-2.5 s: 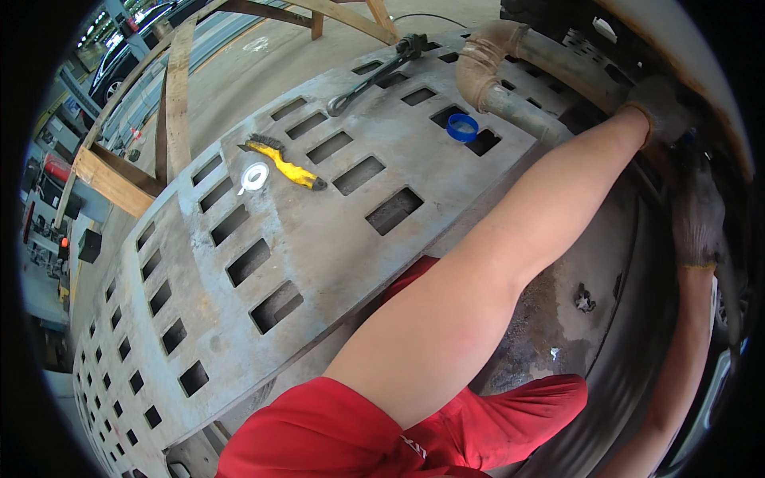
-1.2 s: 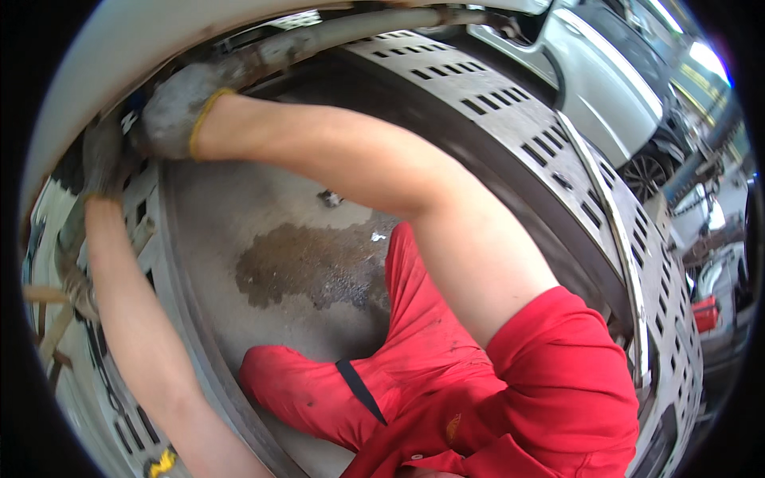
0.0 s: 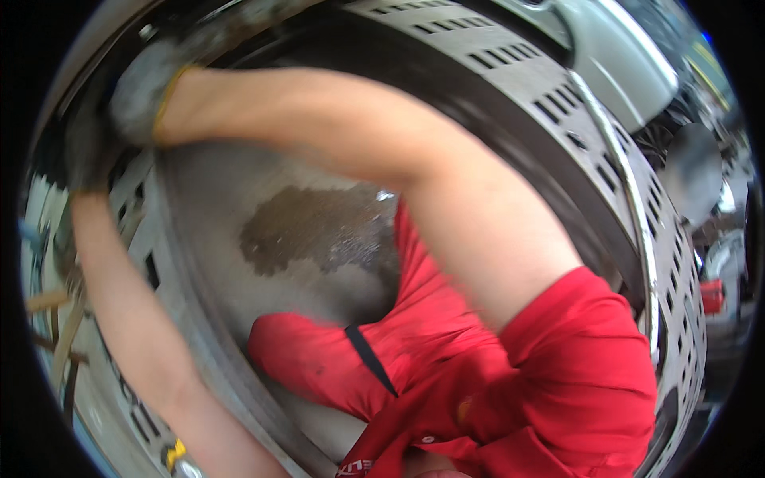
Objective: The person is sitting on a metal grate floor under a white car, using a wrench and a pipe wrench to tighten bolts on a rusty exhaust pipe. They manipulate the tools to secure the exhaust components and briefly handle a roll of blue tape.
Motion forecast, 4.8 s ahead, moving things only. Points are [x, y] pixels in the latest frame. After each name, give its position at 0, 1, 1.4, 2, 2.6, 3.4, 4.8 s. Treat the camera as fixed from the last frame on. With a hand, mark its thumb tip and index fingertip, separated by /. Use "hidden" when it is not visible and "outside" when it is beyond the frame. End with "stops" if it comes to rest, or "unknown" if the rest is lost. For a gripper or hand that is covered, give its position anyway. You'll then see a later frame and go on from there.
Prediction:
silver adjustable wrench: hidden [479, 261] [486, 265] [477, 213] [269, 130] [248, 94] [230, 110]
blue valve lever: hidden hidden hidden hidden [142, 78] [141, 59] [141, 60]
left hand: [123, 99]/[113, 62] [193, 52]/[200, 27] [104, 100]/[109, 79] [105, 104]/[93, 93] [109, 91]/[98, 115] [112, 99]/[107, 98] [108, 96]/[102, 117]
right hand: [136, 120]/[140, 113] [503, 351]/[503, 354] [490, 286]/[488, 285] [475, 220]/[472, 215] [209, 101]/[225, 126] [180, 96]/[200, 100] [162, 107]/[185, 106]

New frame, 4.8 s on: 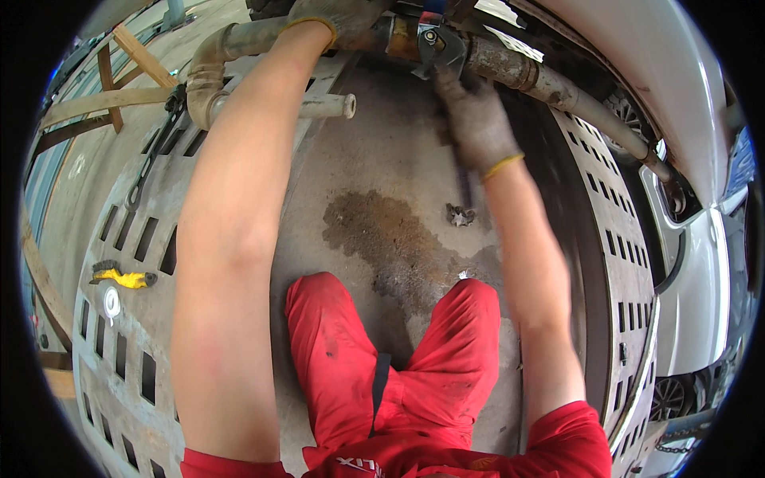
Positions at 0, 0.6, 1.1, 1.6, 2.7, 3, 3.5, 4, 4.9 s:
silver adjustable wrench: [454, 119] [432, 129] [409, 128] [444, 137] [482, 117] [420, 127] [392, 118] [396, 120] [536, 108]
blue valve lever: [434, 8] [426, 12] [429, 14] [423, 18] [426, 14] [421, 10] [413, 6] [419, 4] hidden
left hand: [393, 0]/[362, 6] outside [379, 1]/[357, 1] outside outside outside outside outside outside
right hand: [439, 68]/[440, 83] [430, 64]/[422, 81] [423, 60]/[409, 79] [445, 77]/[436, 99] [454, 70]/[452, 90] [422, 80]/[411, 90] [416, 55]/[400, 69] [414, 63]/[399, 71] [463, 67]/[464, 49]

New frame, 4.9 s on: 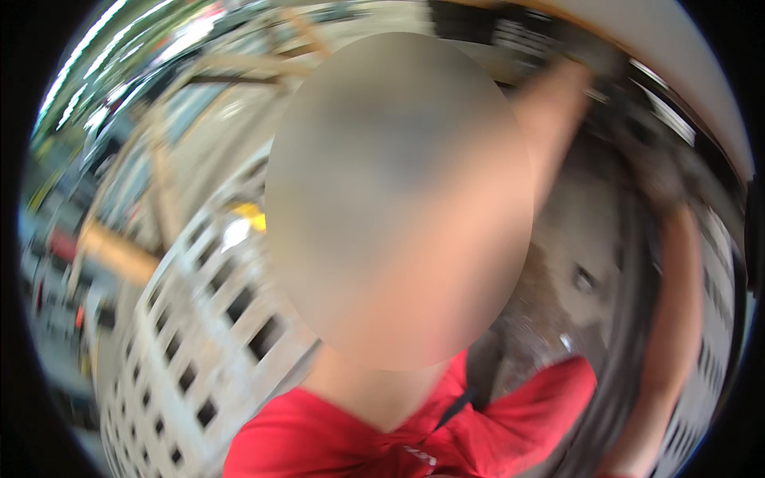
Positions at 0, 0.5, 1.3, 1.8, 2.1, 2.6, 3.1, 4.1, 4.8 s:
silver adjustable wrench: [651, 161] [614, 163] [601, 163] [529, 252] [555, 257] [553, 269] [539, 276] [533, 271] [545, 272]
blue valve lever: hidden hidden hidden [536, 44] [542, 41] [555, 32] [544, 39] [474, 46] [514, 17]
left hand: [577, 22]/outside [591, 23]/[581, 2] [566, 7]/outside outside outside [543, 71]/[588, 52] [538, 60]/[562, 44] [445, 1]/[463, 3] outside
right hand: [588, 108]/[590, 89] [627, 189]/[621, 186] [617, 203]/[608, 231] [535, 275]/[521, 294] [554, 277]/[539, 291] [556, 293]/[539, 311] [544, 297]/[529, 317] [536, 287]/[520, 307] [551, 299]/[530, 310]

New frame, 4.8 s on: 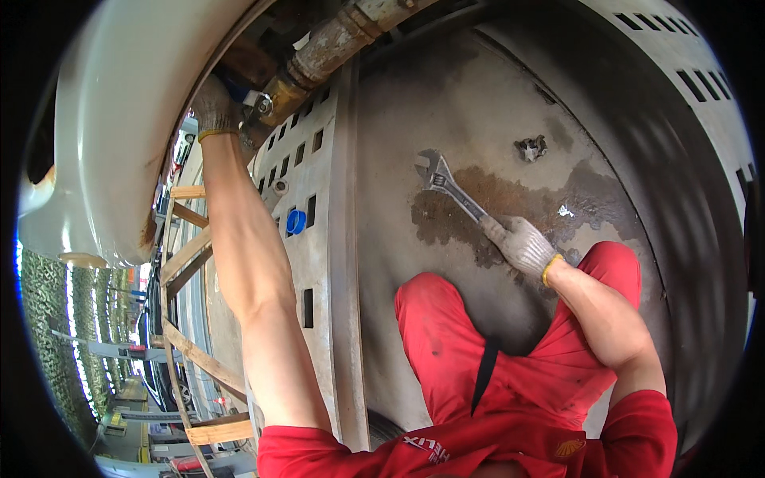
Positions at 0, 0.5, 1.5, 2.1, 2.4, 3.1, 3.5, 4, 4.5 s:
silver adjustable wrench: [464, 201] [453, 201] [457, 209] [462, 205] [460, 205] [470, 191] [475, 182] [462, 181] [456, 186]
blue valve lever: [237, 93] [226, 88] [255, 122] [237, 144] [237, 144] [242, 109] [246, 99] stops
left hand: [179, 71]/[201, 49] [206, 77]/[189, 62] [274, 112]/[247, 109] [348, 268]/[328, 254] [249, 212]/[245, 197] [232, 64]/[227, 73] [242, 80]/[227, 87] [243, 207]/[259, 212] [254, 210]/[267, 211]
right hand: [484, 220]/[489, 238] [467, 214]/[477, 240] [471, 220]/[490, 243] [474, 219]/[487, 238] [469, 218]/[482, 236] [481, 206]/[486, 229] [486, 201]/[493, 217] [469, 196]/[479, 212] [465, 202]/[475, 218]

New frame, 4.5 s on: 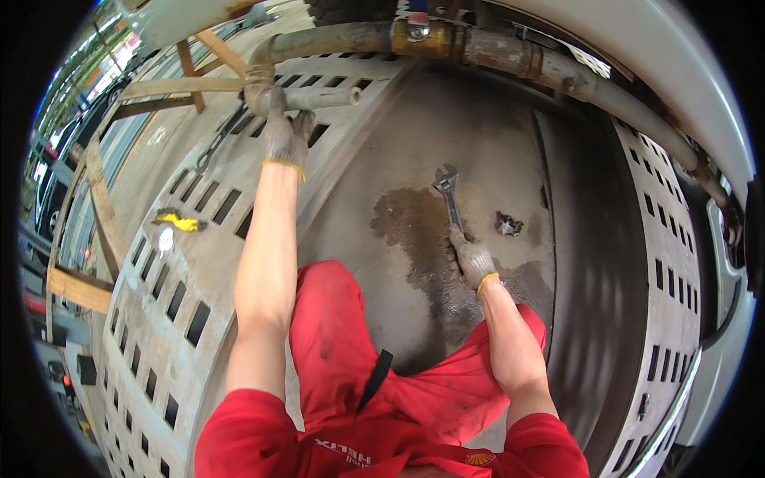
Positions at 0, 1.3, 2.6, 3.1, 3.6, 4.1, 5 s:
silver adjustable wrench: [453, 209] [444, 223] [433, 221] [422, 223] stops
left hand: [283, 92]/[285, 103] [294, 75]/[310, 78] [300, 87]/[327, 93] [298, 103]/[329, 108] [294, 98]/[317, 96] [348, 115]/[318, 91] [310, 95]/[326, 97]
right hand: [451, 225]/[448, 242] [446, 241]/[446, 262] [437, 241]/[437, 263] [423, 237]/[426, 263] [417, 237]/[422, 264] [413, 248]/[422, 252] [424, 239]/[426, 259]

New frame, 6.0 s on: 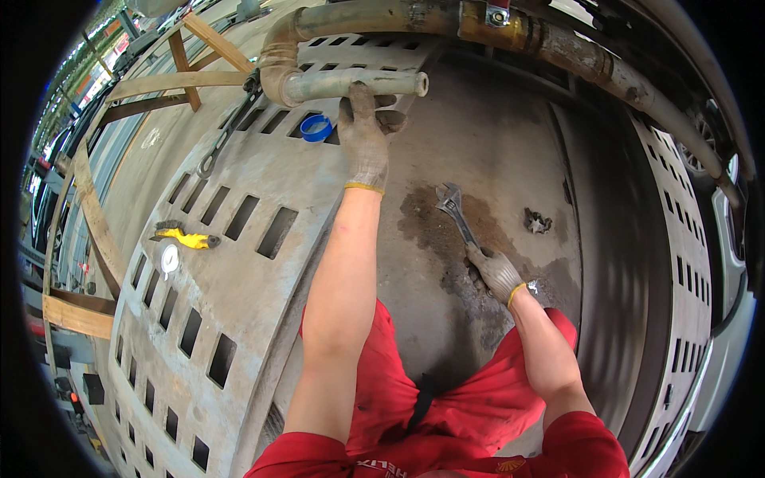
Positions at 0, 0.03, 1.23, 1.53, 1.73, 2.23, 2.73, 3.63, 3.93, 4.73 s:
silver adjustable wrench: [464, 227] [465, 227] [401, 219] [285, 263] [248, 306] [211, 301] stops
long green pipe wrench: [229, 128] [229, 128] [229, 128] [229, 128] [229, 128] [229, 128] [229, 128] [229, 128] [224, 117] [263, 127]
left hand: [351, 83]/[376, 87] [352, 83]/[377, 86] [381, 262]/[355, 250] [328, 316]/[299, 303] [209, 350]/[199, 340] [188, 323]/[175, 321] [190, 320]/[175, 319] [194, 323]/[174, 318] [197, 324]/[176, 318] [189, 260]/[194, 262]
right hand: [469, 246]/[468, 266] [469, 247]/[469, 266] [428, 266]/[435, 279] [328, 300]/[354, 303] [287, 329]/[310, 329] [297, 132]/[321, 67] [308, 121]/[344, 81] [207, 170]/[239, 151] [232, 146]/[233, 153] [157, 198]/[164, 191]

